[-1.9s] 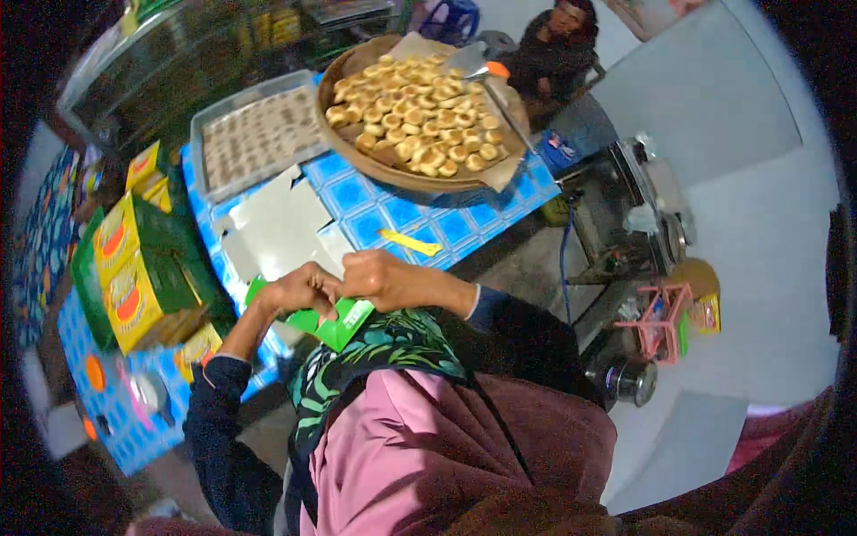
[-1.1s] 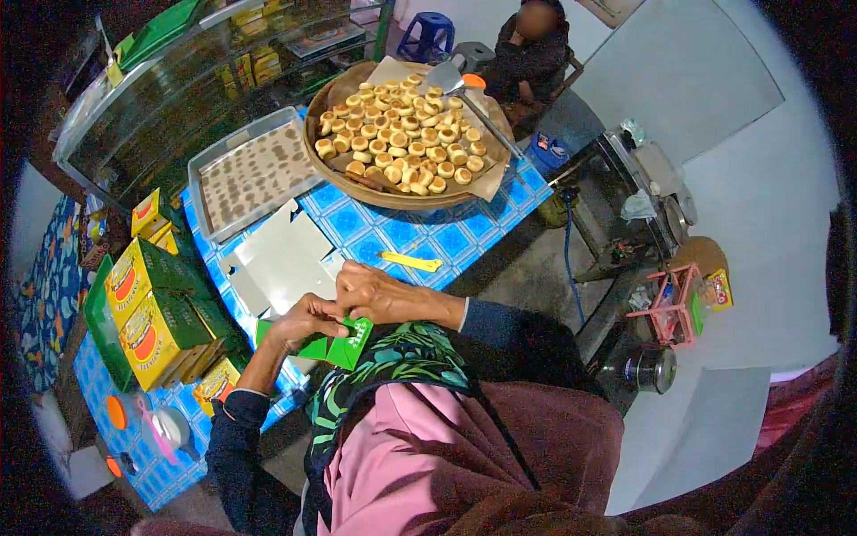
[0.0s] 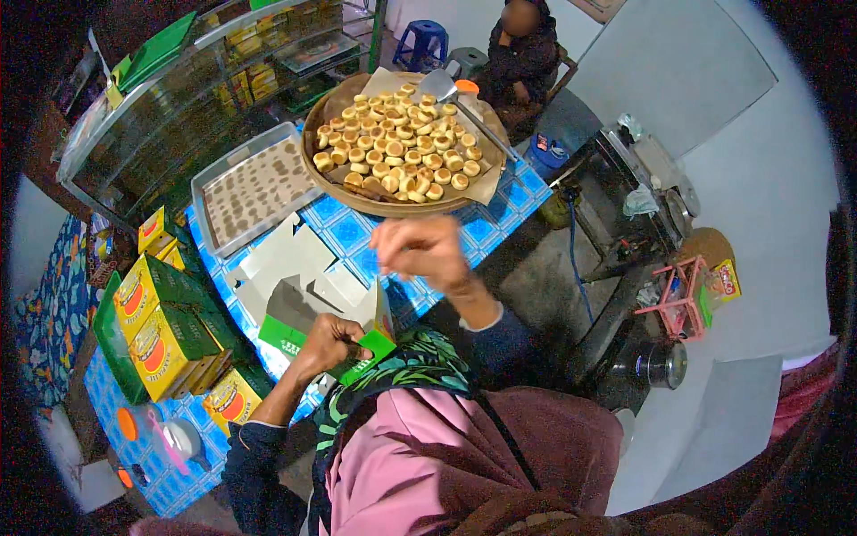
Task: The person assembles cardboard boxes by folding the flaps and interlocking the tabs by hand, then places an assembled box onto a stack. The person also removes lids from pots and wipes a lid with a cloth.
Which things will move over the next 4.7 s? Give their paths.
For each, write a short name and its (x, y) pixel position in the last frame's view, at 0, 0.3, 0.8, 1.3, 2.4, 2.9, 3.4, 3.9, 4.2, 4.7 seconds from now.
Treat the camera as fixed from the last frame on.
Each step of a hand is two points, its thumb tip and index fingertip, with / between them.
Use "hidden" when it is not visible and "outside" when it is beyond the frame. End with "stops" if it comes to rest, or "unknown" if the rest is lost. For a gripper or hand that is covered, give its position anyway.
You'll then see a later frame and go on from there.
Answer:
yellow and green cardboard box: (328, 324) (345, 312) (331, 307) (331, 309) (295, 298) (300, 330) (310, 333) (308, 340) stops
left hand: (366, 354)/(365, 349) (368, 356)/(368, 357) (360, 380)/(375, 369) (359, 377)/(374, 365) (349, 359)/(355, 342) (327, 310)/(333, 307) (336, 318)/(334, 313) (347, 331)/(346, 326) stops
right hand: (401, 272)/(391, 272) (666, 406)/(590, 396) (681, 436)/(606, 424) (674, 466)/(594, 462) (353, 241)/(361, 201) (349, 287)/(330, 277) (368, 314)/(350, 301) (359, 336)/(365, 329) (357, 336)/(363, 328) (356, 332)/(358, 325)

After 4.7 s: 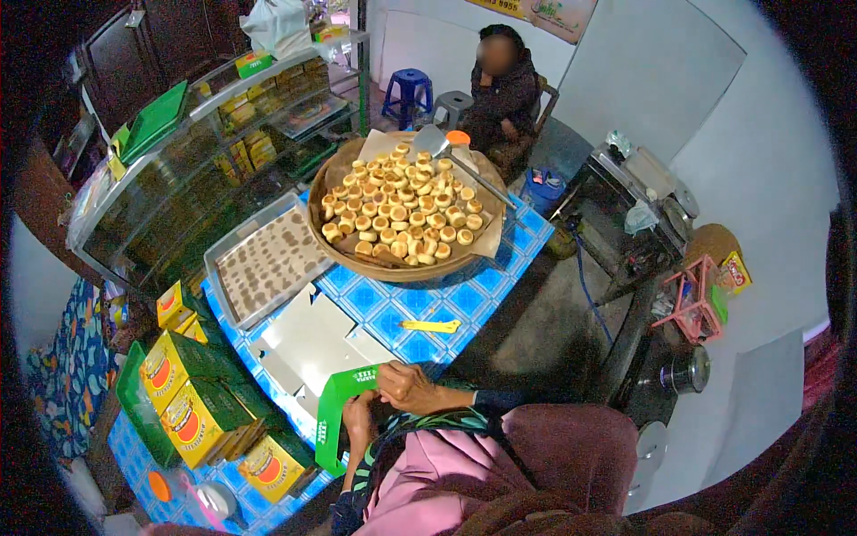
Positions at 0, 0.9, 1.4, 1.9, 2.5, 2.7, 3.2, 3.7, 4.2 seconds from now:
yellow and green cardboard box: (341, 406) (334, 367) (348, 372) (348, 371) (350, 376) (341, 381) stops
left hand: (373, 395)/(376, 394) (362, 391)/(353, 375) (370, 398)/(367, 381) (376, 401)/(377, 385) (370, 411)/(369, 397) (369, 411)/(364, 391) (370, 418)/(366, 400) (367, 418)/(368, 404) (360, 417)/(362, 400)
right hand: (385, 394)/(387, 387) (388, 375)/(385, 371) (375, 374)/(366, 363) (374, 375)/(359, 370) (377, 391)/(369, 381) (375, 399)/(370, 391) (383, 405)/(378, 399) (385, 411)/(379, 405) (379, 419)/(371, 414)

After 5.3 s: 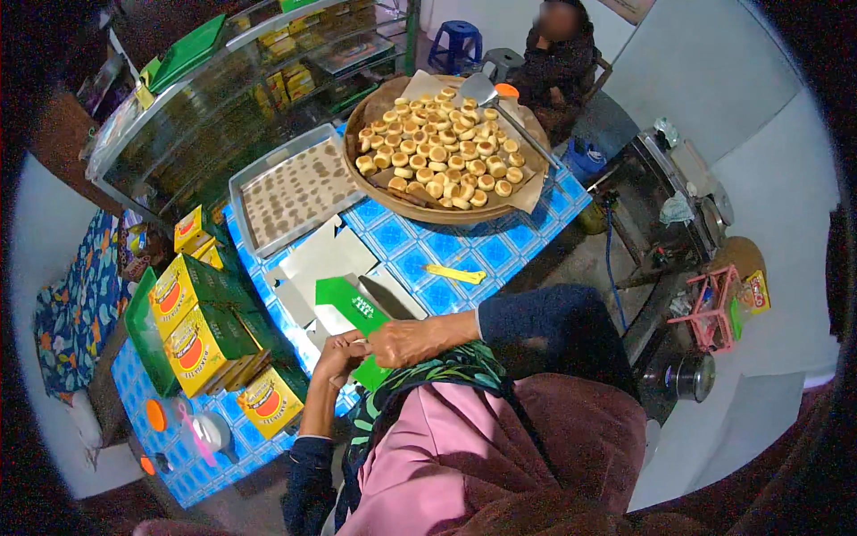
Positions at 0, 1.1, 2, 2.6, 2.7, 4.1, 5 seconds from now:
yellow and green cardboard box: (359, 319) (353, 325) (367, 346) (370, 352) (371, 352) (366, 339) (348, 332)
left hand: (368, 348)/(373, 338) (362, 310)/(370, 298) (385, 330)/(390, 322) (379, 318)/(389, 312) (381, 320)/(390, 312) (356, 383)/(356, 357) (350, 366)/(328, 352)
right hand: (385, 360)/(375, 355) (383, 340)/(372, 339) (414, 296)/(413, 289) (407, 324)/(401, 320) (408, 325)/(402, 322) (421, 323)/(405, 304) (401, 314)/(392, 297)

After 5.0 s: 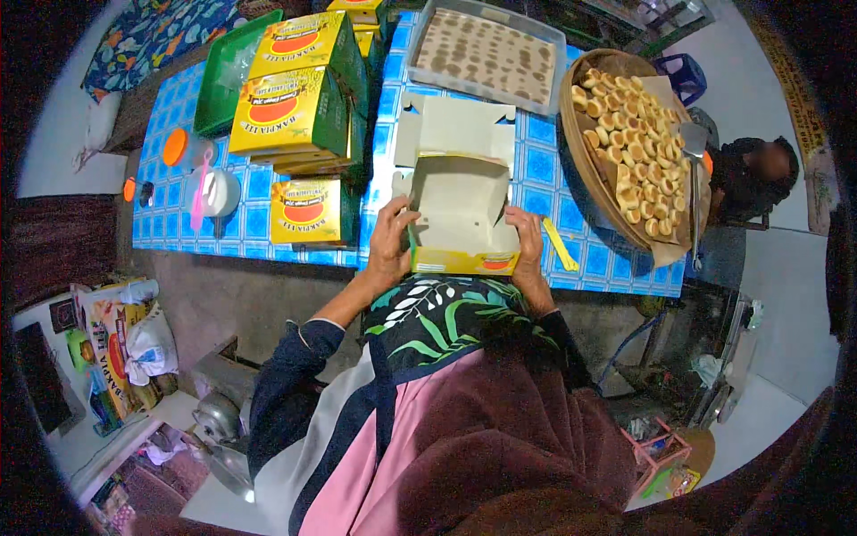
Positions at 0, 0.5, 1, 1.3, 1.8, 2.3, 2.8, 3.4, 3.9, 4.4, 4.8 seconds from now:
yellow and green cardboard box: (462, 217) (459, 198) (463, 199) (468, 207) (468, 225) (436, 254) (312, 208) (297, 206) stops
cardboard box blank with green flaps: (455, 134) (455, 134) (455, 134) (455, 134) (455, 134) (455, 134) (455, 134) (455, 134) (443, 187) (475, 191) (483, 182)
left hand: (419, 241)/(416, 213) (426, 223)/(407, 188) (439, 216)/(422, 163) (441, 205)/(420, 175) (449, 206)/(437, 178) (414, 213)/(413, 213) (244, 238)/(253, 229) (263, 230)/(292, 218) (384, 226)/(375, 214) (442, 230)/(434, 218) (445, 236)/(433, 220)
right hand: (500, 237)/(509, 218) (493, 228)/(506, 201) (490, 214)/(505, 191) (488, 212)/(495, 194) (506, 206)/(508, 190) (472, 226)/(478, 201) (348, 208)/(367, 181) (382, 219)/(394, 204) (489, 223)/(510, 211) (527, 212)/(535, 203) (519, 213)/(522, 204)

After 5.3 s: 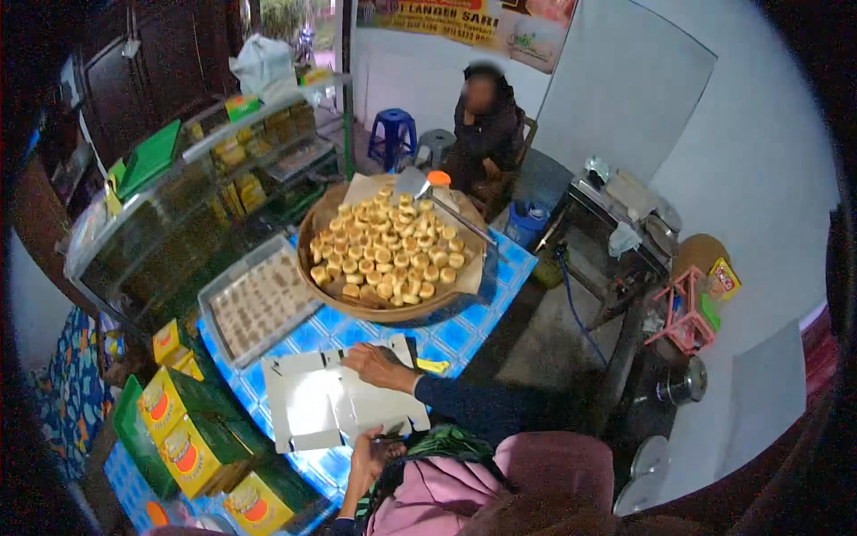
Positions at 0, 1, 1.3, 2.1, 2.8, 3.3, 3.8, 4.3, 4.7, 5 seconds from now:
cardboard box blank with green flaps: (341, 394) (375, 390) (370, 398) (329, 400) (334, 410) (336, 411) (338, 420) (343, 412) (347, 412) (339, 397)
left hand: (388, 422)/(401, 424) (413, 409)/(431, 417) (350, 370)/(361, 376) (365, 377)/(333, 366) (378, 400)/(377, 397) (398, 409)/(399, 407) (400, 408)/(399, 406) (401, 407)/(400, 404) (395, 409)/(391, 399) (390, 397)/(388, 395)
right hand: (369, 364)/(356, 358) (424, 369)/(418, 349) (422, 380)/(412, 356) (400, 371)/(392, 364) (419, 401)/(406, 393) (415, 419)/(419, 413) (411, 412)/(410, 406) (416, 410)/(410, 403) (414, 414)/(407, 396) (403, 411)/(395, 396)

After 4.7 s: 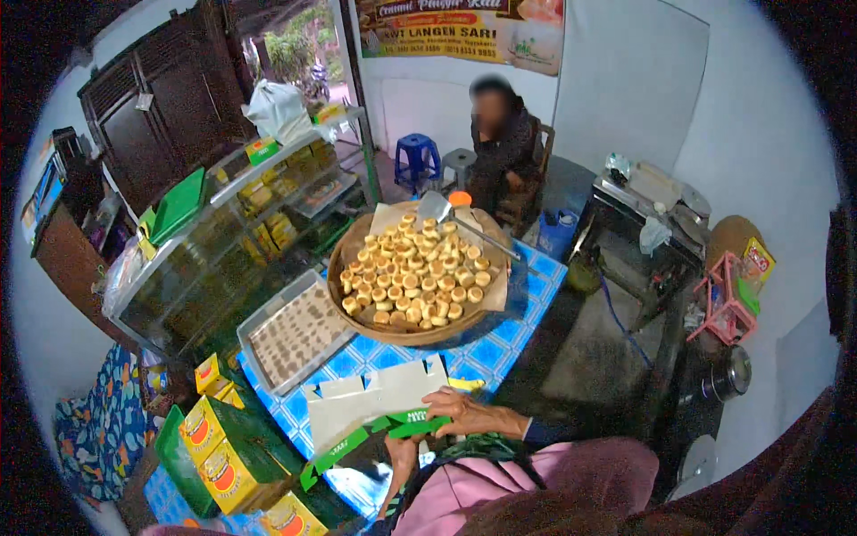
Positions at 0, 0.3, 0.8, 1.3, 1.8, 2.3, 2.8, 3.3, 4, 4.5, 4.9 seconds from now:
cardboard box blank with green flaps: (371, 435) (362, 423) (373, 406) (369, 408) (384, 417) (386, 426) (377, 435) (372, 430) stops
left hand: (422, 431)/(417, 422) (416, 420)/(415, 418) (412, 419)/(413, 413) (405, 429)/(396, 421) (407, 443)/(394, 424) (387, 452)/(389, 436) (362, 413)/(359, 407) (377, 424)/(374, 419) stops
right hand: (439, 434)/(431, 418) (428, 432)/(419, 418) (421, 430)/(417, 413) (414, 424)/(414, 413) (391, 400)/(380, 388) (402, 419)/(387, 410) (399, 433)/(386, 426) (392, 424)/(380, 416) (393, 413)/(381, 403) (391, 413)/(385, 408) (393, 419)/(390, 415)

